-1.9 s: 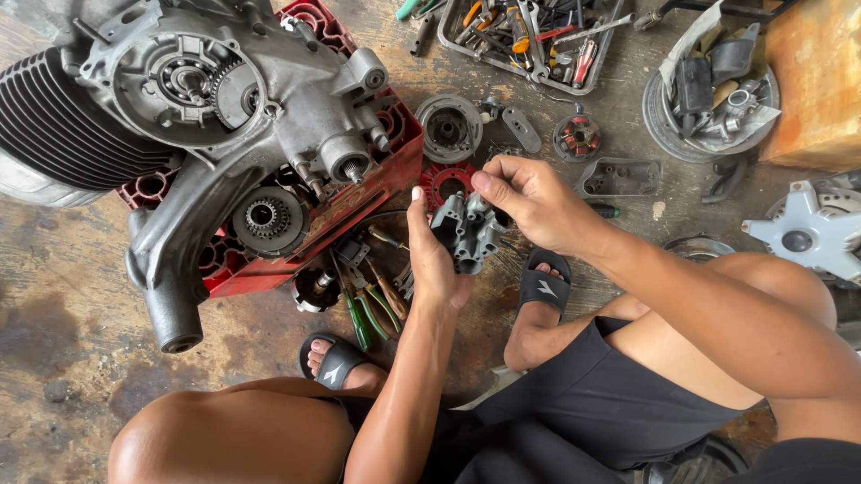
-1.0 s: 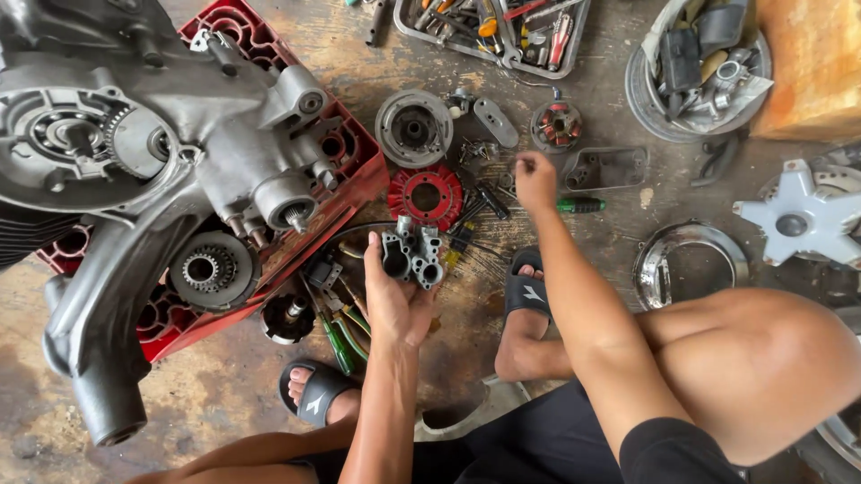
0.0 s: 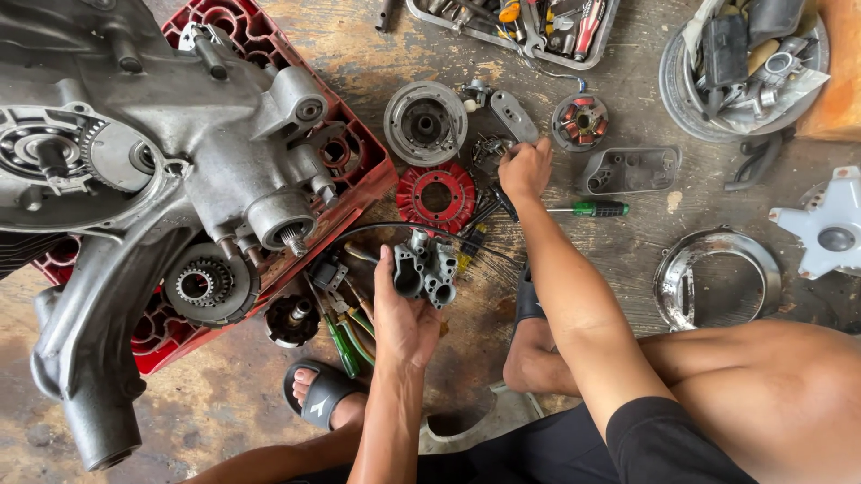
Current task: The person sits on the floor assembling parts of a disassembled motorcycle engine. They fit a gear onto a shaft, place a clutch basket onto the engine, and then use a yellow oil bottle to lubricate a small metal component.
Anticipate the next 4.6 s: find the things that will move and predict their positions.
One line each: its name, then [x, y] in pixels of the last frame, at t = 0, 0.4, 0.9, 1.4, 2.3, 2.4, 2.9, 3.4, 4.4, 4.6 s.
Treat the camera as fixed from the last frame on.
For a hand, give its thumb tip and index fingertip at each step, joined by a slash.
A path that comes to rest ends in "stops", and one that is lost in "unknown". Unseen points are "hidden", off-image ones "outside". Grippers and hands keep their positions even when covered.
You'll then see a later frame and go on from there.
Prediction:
grey metal carburetor body: [425, 269] [421, 269] [423, 292] [414, 310] [418, 316] stops
small brass jet tube: hidden [529, 140] [486, 129] [497, 296] [506, 354] [505, 362] [506, 369] [528, 337] [488, 370] [481, 362]
left hand: [378, 245]/[420, 248] [374, 240]/[418, 241] [370, 272]/[425, 253] [348, 287]/[413, 270] [355, 291]/[422, 272] stops
right hand: [506, 156]/[513, 156] [523, 143]/[532, 145] [494, 168]/[487, 64] [514, 299]/[492, 250] [519, 359]/[515, 302] [519, 368]/[515, 310] [522, 374]/[514, 317] [546, 328]/[523, 304] [506, 372]/[536, 339] [490, 367]/[516, 353]

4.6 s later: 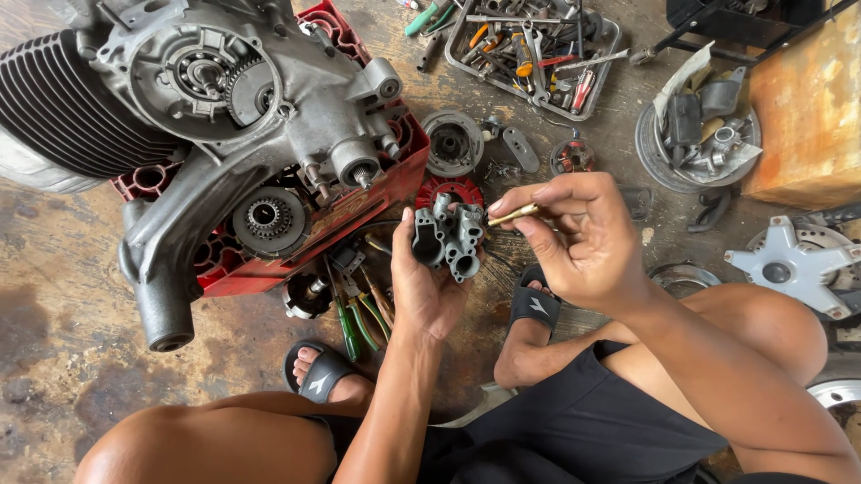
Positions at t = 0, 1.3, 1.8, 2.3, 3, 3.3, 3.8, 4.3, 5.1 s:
grey metal carburetor body: [448, 237] [445, 234] [418, 236] [388, 234] [392, 247] [392, 244] [409, 229] [418, 245] [423, 246]
yellow and black screwdriver: hidden hidden [471, 252] [471, 252] [469, 249] [474, 234] [525, 128] [530, 196] [496, 214]
left hand: [400, 207]/[451, 208] [396, 212]/[444, 209] [382, 227]/[416, 215] [343, 216]/[382, 218] [350, 224]/[385, 231] [350, 222]/[386, 227] [370, 219]/[408, 211] [372, 220]/[428, 211] [380, 219]/[433, 217]
right hand: [518, 223]/[540, 199] [478, 243]/[461, 228] [567, 133]/[561, 123] [468, 218]/[466, 218] [457, 251]/[462, 266] [469, 241]/[494, 253] [515, 150]/[519, 106] [493, 229]/[494, 178] [466, 250]/[460, 203]

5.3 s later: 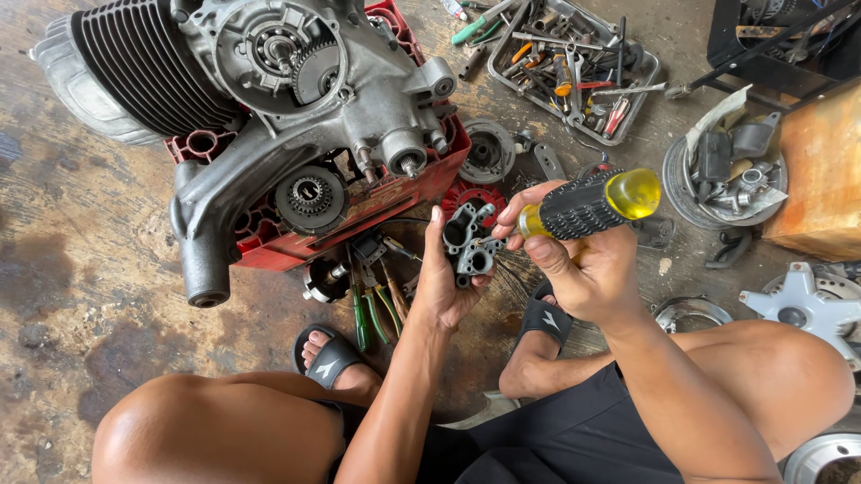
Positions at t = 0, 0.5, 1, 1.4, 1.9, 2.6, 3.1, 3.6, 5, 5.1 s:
yellow and black screwdriver: [576, 211] [550, 199] [554, 202] [534, 188] [557, 189] [563, 200] [570, 203] [582, 197] [566, 195] [572, 196]
left hand: [434, 210]/[486, 215] [438, 212]/[482, 221] [441, 205]/[492, 229] [445, 195]/[497, 221] [440, 207]/[491, 231] stops
right hand: [528, 241]/[525, 204] [506, 235]/[503, 220] [501, 229]/[495, 212] [510, 223]/[498, 211] [510, 225]/[503, 217] [514, 228]/[508, 227] [516, 228]/[510, 222] [513, 226]/[505, 221] [506, 223]/[501, 215] [508, 225]/[501, 209]

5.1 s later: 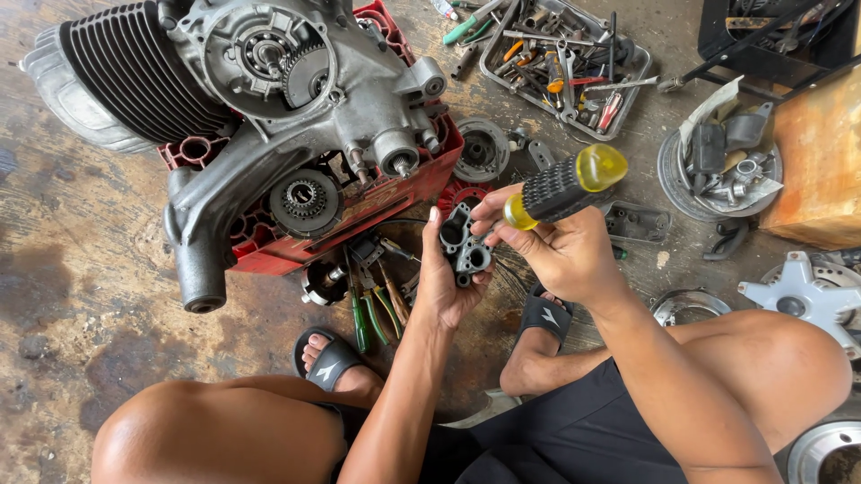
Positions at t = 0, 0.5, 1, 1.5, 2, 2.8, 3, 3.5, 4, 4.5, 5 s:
yellow and black screwdriver: [554, 192] [560, 188] [556, 174] [556, 179] [560, 183] [550, 189] [546, 191] [554, 200] [559, 177] [558, 186] [574, 192]
right hand: [495, 223]/[488, 208] [491, 219]/[488, 201] [507, 211]/[494, 211] [506, 210]/[493, 213] [507, 211]/[494, 214] [503, 214]/[490, 222] [499, 221]/[489, 222] [494, 226]/[497, 223] [507, 214]/[498, 213] stops

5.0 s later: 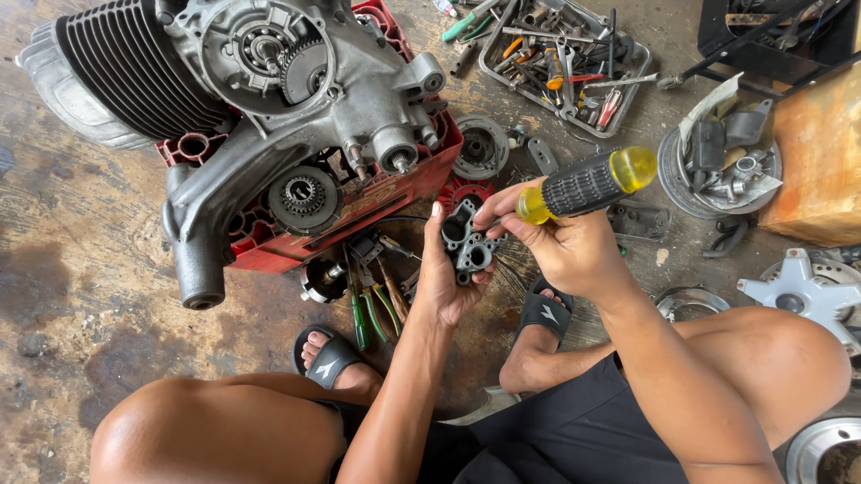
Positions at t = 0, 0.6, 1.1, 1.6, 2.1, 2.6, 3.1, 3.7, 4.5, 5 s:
yellow and black screwdriver: [574, 190] [565, 186] [564, 192] [559, 191] [565, 190] [562, 187] [572, 168] [573, 182] [579, 194] [581, 197]
right hand: [505, 214]/[498, 214] [501, 219]/[497, 221] [489, 229]/[499, 219] [503, 220]/[496, 222] [497, 225]/[500, 219] [495, 219]/[495, 212] [519, 218]/[510, 164] [523, 216]/[520, 183] [530, 226]/[515, 197] [531, 229]/[515, 198]

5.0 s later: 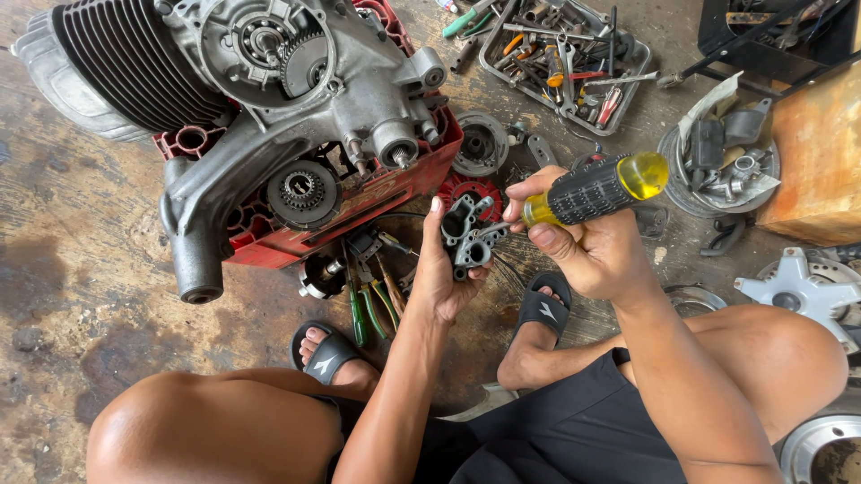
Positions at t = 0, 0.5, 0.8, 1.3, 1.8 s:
grey metal carburetor body: [470, 235] [469, 238] [469, 236] [442, 221] [433, 219]
yellow and black screwdriver: [583, 194] [583, 201] [592, 196] [731, 98] [579, 141]
left hand: [432, 186]/[475, 218] [431, 193]/[476, 221] [433, 199]/[478, 221] [405, 194]/[446, 191] [399, 194]/[437, 190]
right hand: [532, 226]/[516, 194] [528, 235]/[523, 202] [534, 223]/[532, 196] [651, 130]/[650, 78] [561, 157]/[570, 147]

